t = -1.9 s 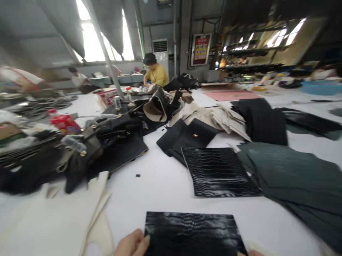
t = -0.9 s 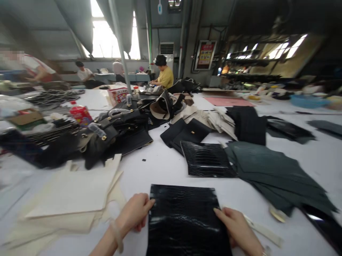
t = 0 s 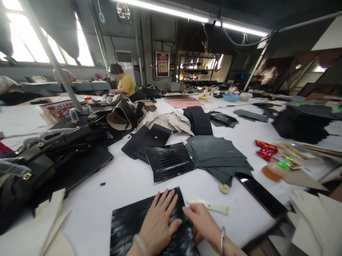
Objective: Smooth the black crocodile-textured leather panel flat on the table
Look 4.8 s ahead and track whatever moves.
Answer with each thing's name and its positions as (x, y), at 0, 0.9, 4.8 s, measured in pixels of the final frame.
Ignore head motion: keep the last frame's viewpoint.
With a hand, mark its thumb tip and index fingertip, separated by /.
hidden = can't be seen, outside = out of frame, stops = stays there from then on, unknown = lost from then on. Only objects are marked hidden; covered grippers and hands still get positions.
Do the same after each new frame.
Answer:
black crocodile-textured leather panel: (150, 231) (147, 246) (157, 217)
left hand: (180, 224)/(180, 198) (179, 228)/(176, 198) (172, 218)/(168, 190)
right hand: (185, 210)/(187, 221) (170, 243)/(174, 209) unknown

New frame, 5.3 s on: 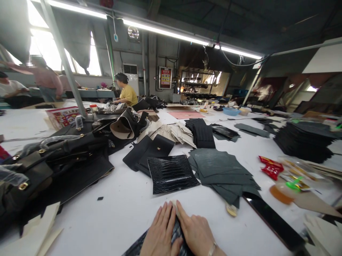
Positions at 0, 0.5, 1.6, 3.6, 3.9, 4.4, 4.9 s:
black crocodile-textured leather panel: (163, 243) (166, 245) outside outside outside outside outside
flat white smoothing tool: (178, 215) (190, 233) (166, 233) hidden hidden hidden hidden
left hand: (179, 240)/(176, 209) (182, 241)/(183, 214) outside/(156, 227) outside/(152, 229) outside/(155, 230) outside/(160, 232) outside/(130, 243)
right hand: (187, 221)/(180, 204) (195, 236)/(186, 217) (180, 246)/(171, 221) unknown

